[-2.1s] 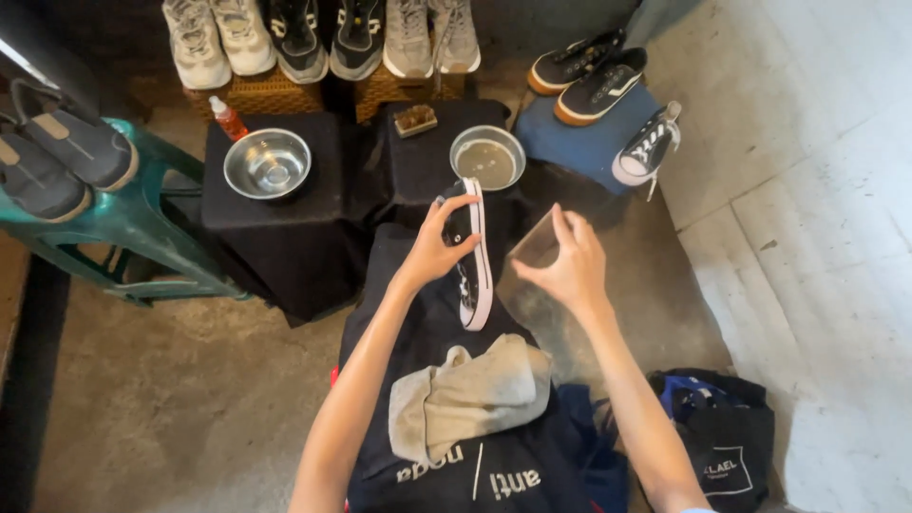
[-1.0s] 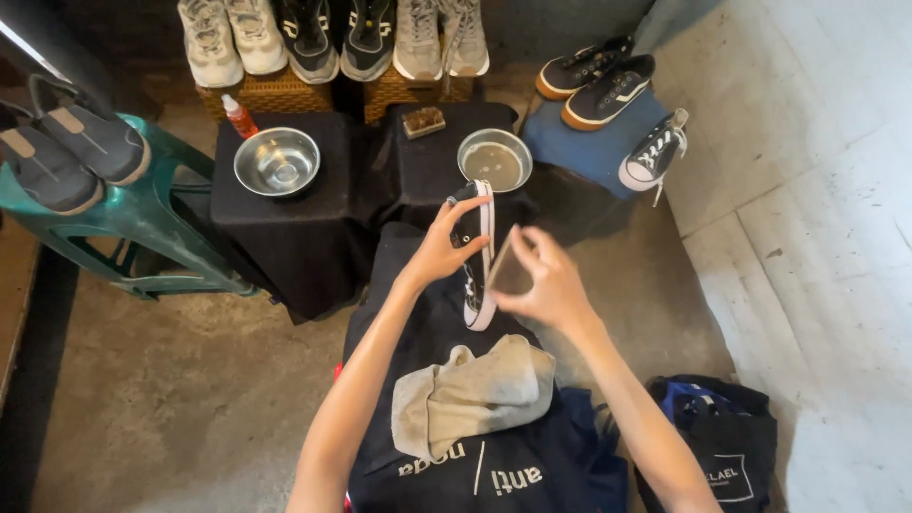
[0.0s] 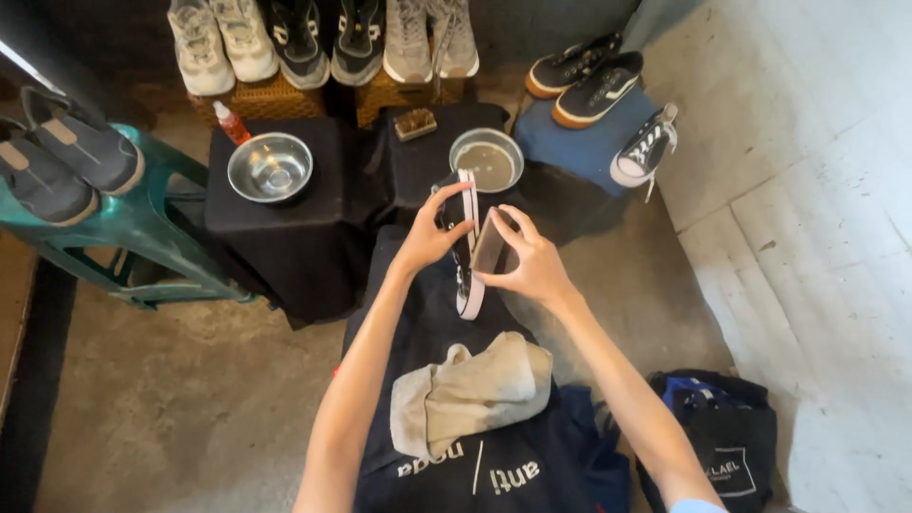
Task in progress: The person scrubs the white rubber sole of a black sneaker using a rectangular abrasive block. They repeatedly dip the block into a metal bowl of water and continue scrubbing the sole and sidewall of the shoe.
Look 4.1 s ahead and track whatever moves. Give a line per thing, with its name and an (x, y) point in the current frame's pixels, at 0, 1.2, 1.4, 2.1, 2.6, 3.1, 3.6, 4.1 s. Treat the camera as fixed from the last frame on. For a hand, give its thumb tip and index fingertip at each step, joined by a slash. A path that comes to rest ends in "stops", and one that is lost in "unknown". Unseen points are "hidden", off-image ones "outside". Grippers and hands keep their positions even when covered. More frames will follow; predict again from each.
black canvas sneaker with white sole: (465, 247) (453, 231) (454, 235) stops
rectangular scrubbing block: (492, 245) (483, 254) (482, 237) (480, 270) (482, 247) (478, 269) (491, 266) (507, 255)
left hand: (472, 221)/(469, 179) (461, 208)/(455, 166) (465, 213)/(460, 170) (464, 218)/(457, 174) (469, 222)/(463, 179) stops
right hand: (477, 279)/(490, 212) (481, 292)/(468, 227) (471, 278)/(477, 207) (484, 306)/(464, 239) (479, 287)/(477, 216) (467, 306)/(480, 235) (477, 298)/(499, 233) (484, 276)/(523, 224)

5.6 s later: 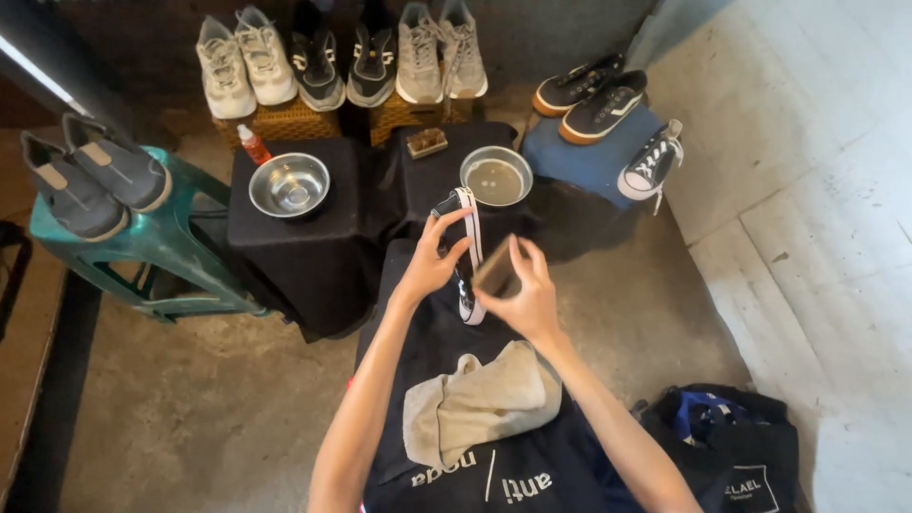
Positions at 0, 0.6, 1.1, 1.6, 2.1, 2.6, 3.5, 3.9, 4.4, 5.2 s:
rectangular scrubbing block: (496, 268) (492, 271) (508, 252) (497, 227) (494, 222) (491, 251) (493, 256) (499, 240) (508, 187) (499, 197)
left hand: (468, 239)/(469, 209) (466, 247)/(463, 211) (487, 274)/(470, 212) (490, 288)/(474, 214) (470, 245)/(475, 210) (466, 238)/(470, 209) (471, 242)/(463, 188) (481, 247)/(472, 192) (494, 247)/(483, 192) (485, 245)/(468, 192)
right hand: (476, 292)/(510, 237) (473, 297)/(505, 241) (488, 270)/(524, 225) (479, 253)/(517, 193) (479, 249)/(507, 193) (480, 285)/(497, 218) (503, 283)/(478, 232) (512, 274)/(483, 212) (511, 237)/(504, 155) (488, 248)/(492, 170)

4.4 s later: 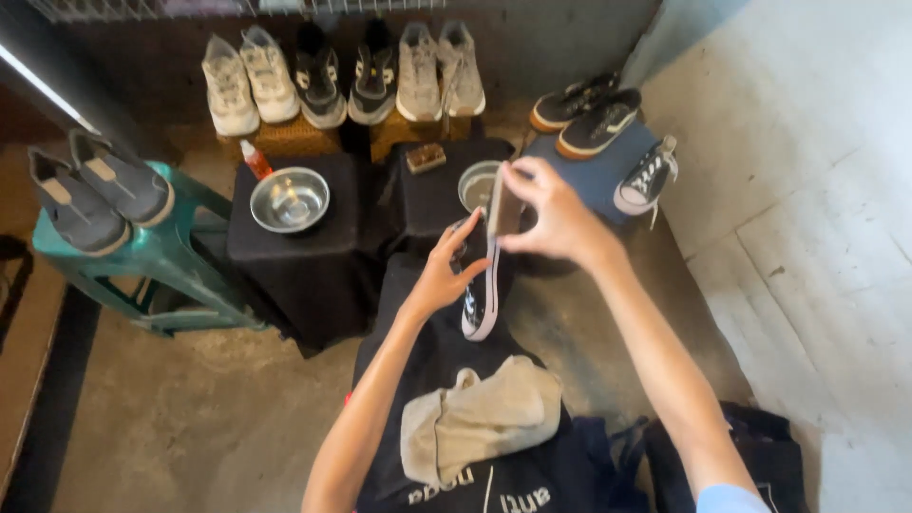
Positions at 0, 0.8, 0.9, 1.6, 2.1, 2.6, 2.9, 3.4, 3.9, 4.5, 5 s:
rectangular scrubbing block: (504, 201) (496, 211) (492, 226) (494, 208) (494, 198) (488, 197) (492, 193) (499, 204) (487, 266) (491, 271) (484, 315)
left hand: (491, 260)/(479, 205) (483, 257)/(465, 206) (481, 259)/(464, 207) (486, 258)/(470, 206) (490, 261)/(472, 206) (490, 263)/(471, 210) (487, 261)/(468, 207) (482, 254)/(461, 200) (465, 247)/(445, 195) (469, 244)/(449, 195) (470, 240)/(450, 190)
right hand: (507, 250)/(500, 170) (485, 260)/(489, 184) (494, 273)/(480, 196) (498, 250)/(481, 183) (497, 237)/(480, 179) (494, 235)/(475, 179) (492, 231)/(480, 167) (498, 247)/(487, 174) (494, 296)/(470, 251) (497, 303)/(474, 253) (489, 342)/(468, 296)

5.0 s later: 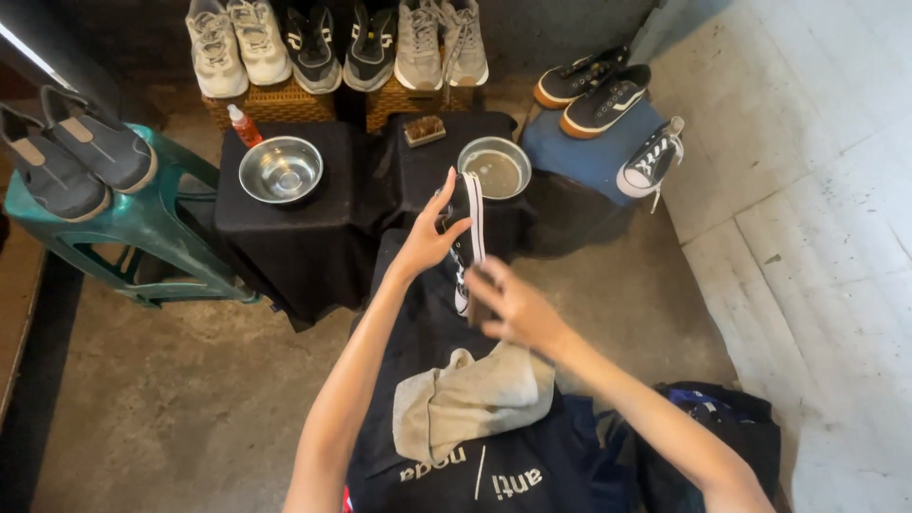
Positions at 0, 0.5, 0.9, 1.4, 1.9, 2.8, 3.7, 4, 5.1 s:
rectangular scrubbing block: (480, 296) (484, 290) (493, 276) (488, 297) (482, 294) (483, 276) (497, 228) (503, 204) (520, 193)
left hand: (469, 219)/(451, 166) (467, 220)/(447, 167) (466, 221)/(447, 167) (465, 222)/(444, 168) (469, 228)/(451, 173) (470, 231)/(452, 177) (474, 233)/(463, 181) (480, 241)/(471, 189) (507, 258)/(488, 191)
right hand: (483, 324)/(464, 277) (483, 321)/(470, 272) (485, 309)/(491, 253) (488, 328)/(480, 276) (480, 326)/(466, 276) (486, 304)/(469, 262) (490, 257)/(490, 205) (490, 246)/(502, 172) (501, 236)/(516, 159)

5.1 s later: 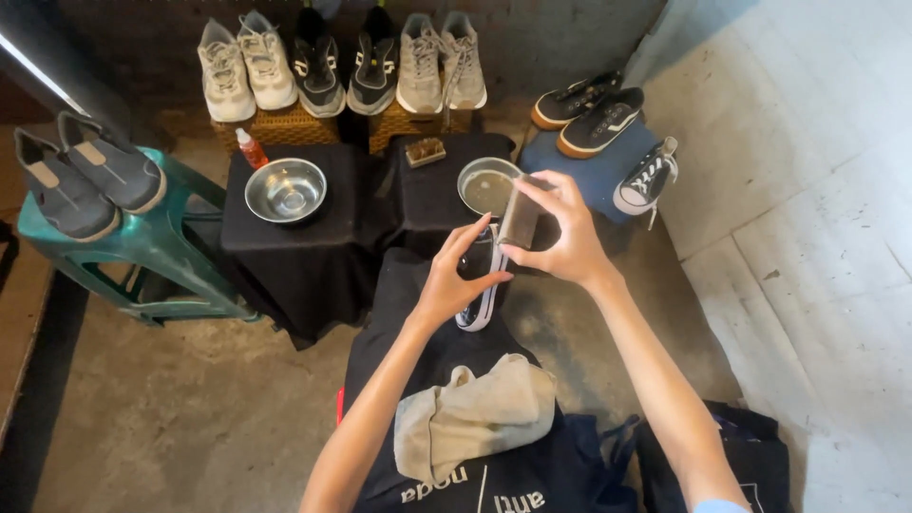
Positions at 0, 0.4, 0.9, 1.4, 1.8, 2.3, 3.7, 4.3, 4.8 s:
black canvas sneaker with white sole: (479, 271) (479, 267) (488, 256) (470, 251) (467, 247) (471, 248) (474, 251) (476, 255) (486, 271)
rectangular scrubbing block: (520, 215) (506, 225) (527, 185) (496, 185) (503, 178) (509, 182) (521, 151) (542, 177) (519, 269)
left hand: (508, 278)/(489, 214) (506, 274)/(484, 208) (513, 274)/(493, 215) (491, 272)/(474, 218) (490, 268)/(474, 216) (490, 268)/(479, 218) (496, 267)/(485, 219) (498, 272)/(486, 215) (504, 293)/(494, 224)
right hand: (502, 256)/(516, 183) (493, 273)/(496, 195) (506, 191)/(536, 164) (474, 200)/(505, 166) (481, 189)/(516, 159) (484, 191)/(525, 162) (494, 158)/(545, 134) (517, 196)/(553, 143) (523, 320)/(504, 249)

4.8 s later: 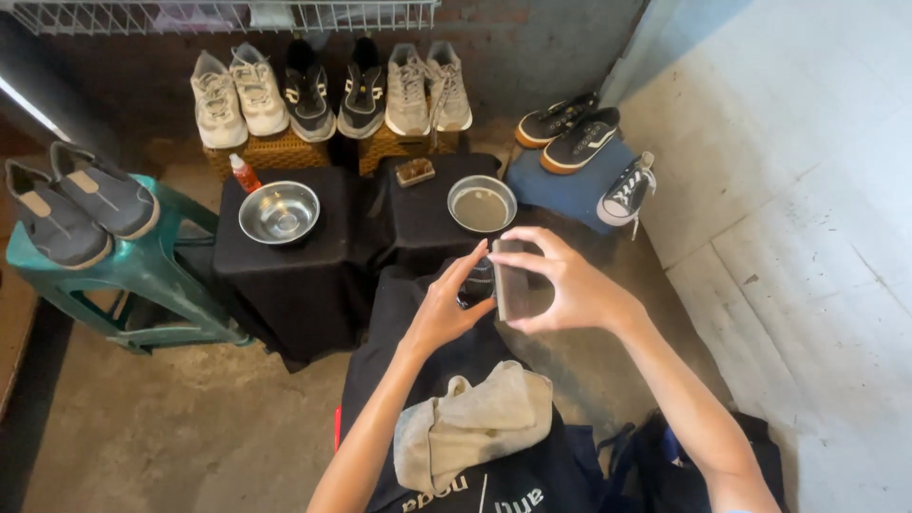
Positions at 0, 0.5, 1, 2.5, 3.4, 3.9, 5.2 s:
rectangular scrubbing block: (512, 281) (509, 272) (502, 244) (495, 215) (497, 218) (489, 223) (496, 215)
left hand: (497, 305)/(485, 239) (497, 303)/(471, 229) (499, 294)/(471, 224) (498, 288)/(469, 222) (493, 283)/(462, 218) stops
right hand: (517, 330)/(496, 261) (517, 319)/(485, 252) (505, 285)/(481, 222) (491, 258)/(484, 196) (494, 257)/(484, 192) (486, 265)/(474, 198) (490, 253)/(484, 194)

